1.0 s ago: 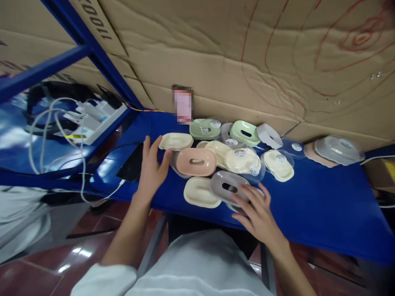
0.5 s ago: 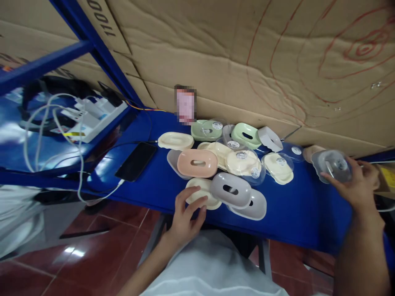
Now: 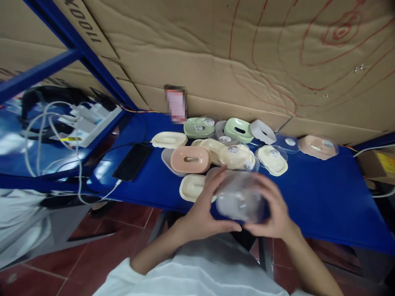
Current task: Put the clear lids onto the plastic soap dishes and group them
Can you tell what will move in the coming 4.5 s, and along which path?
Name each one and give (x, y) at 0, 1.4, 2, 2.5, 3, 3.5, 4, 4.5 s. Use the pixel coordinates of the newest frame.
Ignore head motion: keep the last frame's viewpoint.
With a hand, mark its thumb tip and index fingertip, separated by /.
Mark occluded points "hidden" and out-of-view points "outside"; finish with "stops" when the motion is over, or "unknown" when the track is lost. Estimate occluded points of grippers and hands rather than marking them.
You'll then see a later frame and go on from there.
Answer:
grey soap dish: (238, 197) (229, 123) stops
clear lid with sticker: (241, 193) (221, 138) (221, 138) (221, 138) hidden hidden hidden hidden
pink soap dish: (318, 148) (308, 161) (207, 175) (191, 159) (225, 140) stops
clear lid with sticker: (320, 145) (311, 158) (240, 153) (232, 119) stops
grey soap dish: (223, 185) (223, 185) (223, 185) (223, 185) (223, 185) (263, 187) (214, 194) (212, 194)
cream soap dish tray: hidden hidden hidden (178, 167) (186, 125) (173, 128) stops
left hand: (237, 229)/(221, 179) (182, 150)/(173, 134) (216, 196)/(193, 156) (194, 178)/(175, 141) (183, 150)/(175, 132) (185, 206)/(188, 202) (203, 209)/(208, 202) (206, 209)/(210, 196)

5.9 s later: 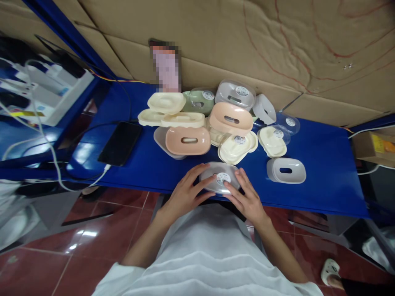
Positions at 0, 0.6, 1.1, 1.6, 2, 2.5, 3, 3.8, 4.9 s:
grey soap dish: (220, 180) (224, 181) (318, 140) (315, 143) stops
grey soap dish: (286, 170) (286, 170) (286, 170) (280, 172) (274, 173) (276, 171) (276, 174) (216, 171) (214, 178)
clear lid with sticker: (221, 177) (225, 179) (321, 137) (318, 140) stops
clear lid with sticker: (237, 146) (237, 146) (237, 146) (237, 146) (237, 146) (235, 163) (243, 157) stops
cream soap dish tray: (235, 150) (235, 150) (235, 150) (235, 150) (235, 150) (224, 167) (206, 174) (204, 184) hidden
left hand: (212, 192)/(218, 176) (211, 195)/(214, 176) (209, 187)/(215, 179) (213, 187)/(219, 180) (226, 178)/(231, 164) (213, 185)/(213, 178) (195, 189)/(192, 187) (198, 190)/(198, 173) (201, 191)/(209, 180)
right hand: (229, 194)/(225, 183) (234, 194)/(234, 181) (310, 153)/(332, 142) unknown

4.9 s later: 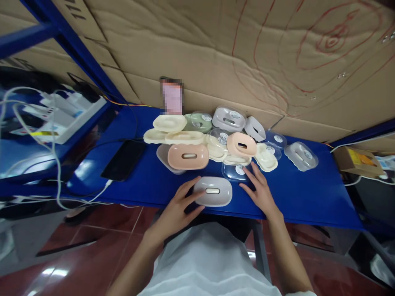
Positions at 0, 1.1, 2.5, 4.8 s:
grey soap dish: (212, 191) (214, 189) (229, 189) (301, 186)
pink soap dish: (188, 156) (188, 156) (188, 156) (203, 176)
clear lid with sticker: (237, 170) (215, 187) (230, 187) (303, 184)
left hand: (200, 205)/(208, 193) (203, 202)/(207, 191) (207, 206)/(216, 191) (194, 188)/(195, 185)
right hand: (242, 183)/(244, 167) (225, 204)/(222, 190) (238, 203)/(238, 185) unknown

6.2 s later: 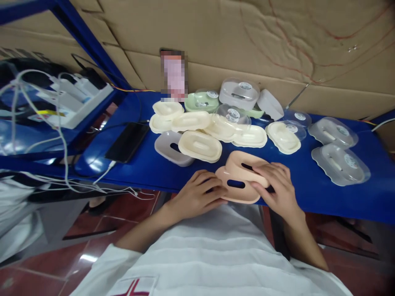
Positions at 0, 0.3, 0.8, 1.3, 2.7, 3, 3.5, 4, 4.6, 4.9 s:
clear lid with sticker: (233, 114) (233, 114) (233, 114) (233, 114) (233, 114) (233, 115) (238, 145) (221, 168) (223, 169) (224, 170)
pink soap dish: (247, 168) (240, 166) (236, 170) (275, 161) (296, 165) stops
pink soap dish: (236, 186) (232, 182) (233, 182) (243, 181) (221, 171) (221, 170) (220, 172) (220, 173) (222, 175) (223, 175)
left hand: (225, 198)/(226, 193) (221, 190)/(227, 174) (222, 190)/(226, 176) (211, 185)/(220, 169) (214, 188)/(220, 180) (212, 185)/(220, 179) (211, 185)/(216, 166) (210, 186)/(215, 163) stops
right hand: (252, 184)/(250, 168) (249, 187)/(244, 175) (239, 192)/(232, 180) (277, 176)/(274, 169) (237, 188)/(226, 179) (235, 145)/(233, 124) (242, 160)/(240, 135) (228, 189)/(222, 167) (231, 191)/(222, 172) (231, 192)/(222, 174)

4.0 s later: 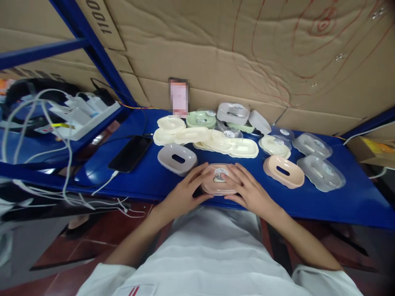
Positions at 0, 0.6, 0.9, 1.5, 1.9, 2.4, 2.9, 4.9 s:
right hand: (227, 197)/(221, 175) (229, 199)/(221, 180) (229, 200)/(222, 182) (232, 198)/(225, 184) (234, 198)/(226, 185) (232, 200)/(231, 175) (236, 198)/(232, 180) (232, 195)/(226, 169)

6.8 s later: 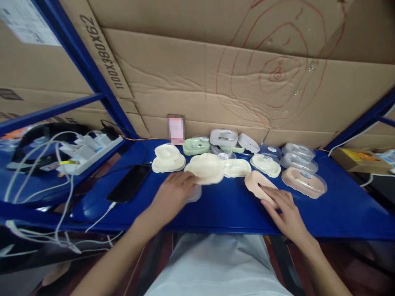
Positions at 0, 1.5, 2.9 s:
pink soap dish: (262, 187) (223, 199) (270, 199)
clear lid with sticker: (222, 153) (231, 166) (272, 198)
left hand: (195, 183)/(199, 182) (213, 213)/(220, 208) (216, 221)/(224, 200)
right hand: (262, 203)/(258, 191) (232, 169)/(226, 159) (278, 217)/(274, 197)

